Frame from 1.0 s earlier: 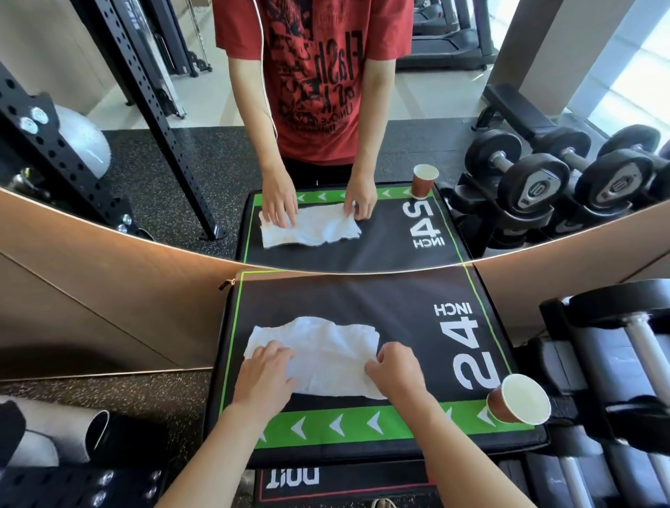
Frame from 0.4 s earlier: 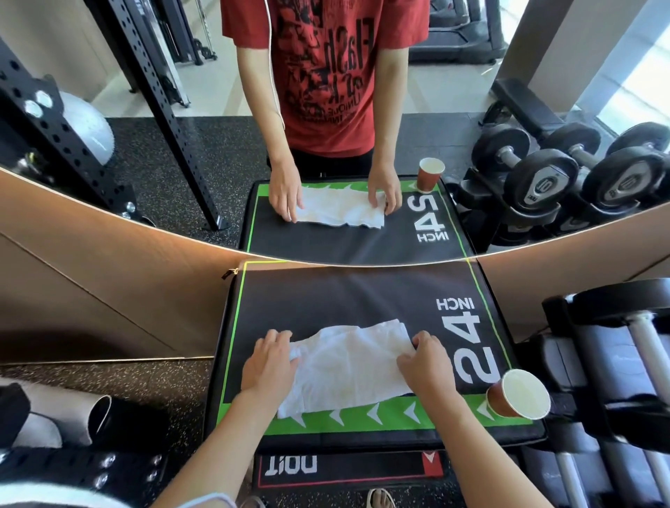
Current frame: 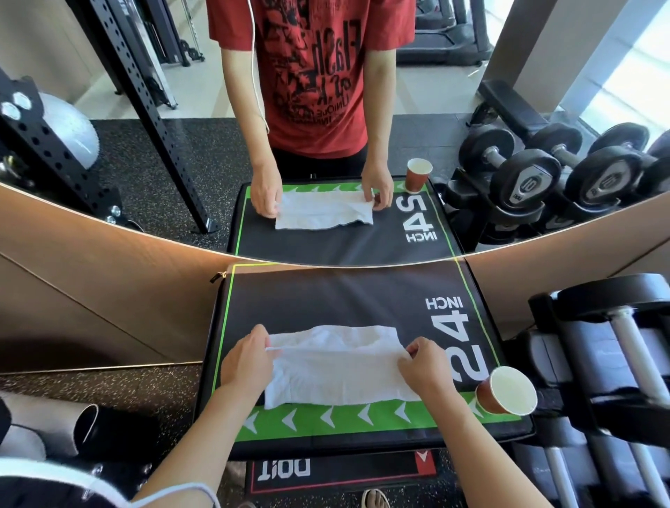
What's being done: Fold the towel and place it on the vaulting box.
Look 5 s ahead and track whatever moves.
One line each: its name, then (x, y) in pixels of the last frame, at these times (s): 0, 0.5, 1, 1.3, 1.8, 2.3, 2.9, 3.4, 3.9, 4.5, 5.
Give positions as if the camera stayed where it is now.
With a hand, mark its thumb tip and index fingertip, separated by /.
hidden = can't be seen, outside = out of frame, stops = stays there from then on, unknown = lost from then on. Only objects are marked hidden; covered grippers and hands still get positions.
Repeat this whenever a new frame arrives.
left hand: (267, 347)/(263, 348) (284, 346)/(291, 341) (291, 360)/(278, 335) (273, 340)/(278, 341) (267, 325)/(267, 340) (279, 355)/(267, 331) (268, 387)/(269, 375) (261, 392)/(262, 387) (312, 374)/(316, 351) (302, 370)/(307, 344) (315, 401)/(314, 387)
right hand: (410, 363)/(407, 360) (377, 345)/(369, 327) (388, 340)/(387, 332) (398, 346)/(399, 338) (400, 328)/(396, 325) (404, 343)/(413, 333) (412, 375)/(415, 383) (416, 370)/(420, 378) (376, 368)/(365, 359) (363, 379)/(362, 361) (376, 342)/(357, 323)

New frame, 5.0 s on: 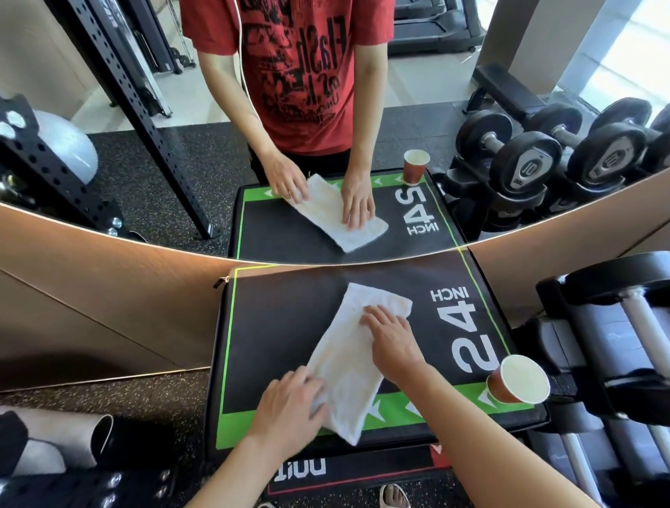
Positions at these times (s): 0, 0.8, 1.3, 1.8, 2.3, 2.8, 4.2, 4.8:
white towel: (352, 359) (355, 366) (349, 371) (350, 372) (351, 364) (352, 340) (350, 327) (327, 327)
left hand: (324, 401)/(323, 386) (344, 379)/(335, 346) (337, 366)/(330, 327) (340, 464)/(339, 440) (335, 450)/(336, 445) (332, 345)/(326, 345) (332, 357)/(340, 329) (320, 365)/(317, 337)
right hand: (383, 338)/(362, 320) (396, 360)/(370, 323) (371, 367)/(359, 334) (370, 458)/(368, 433) (383, 432)/(377, 430) (379, 345)/(374, 337) (378, 335)/(363, 316) (337, 343)/(332, 319)

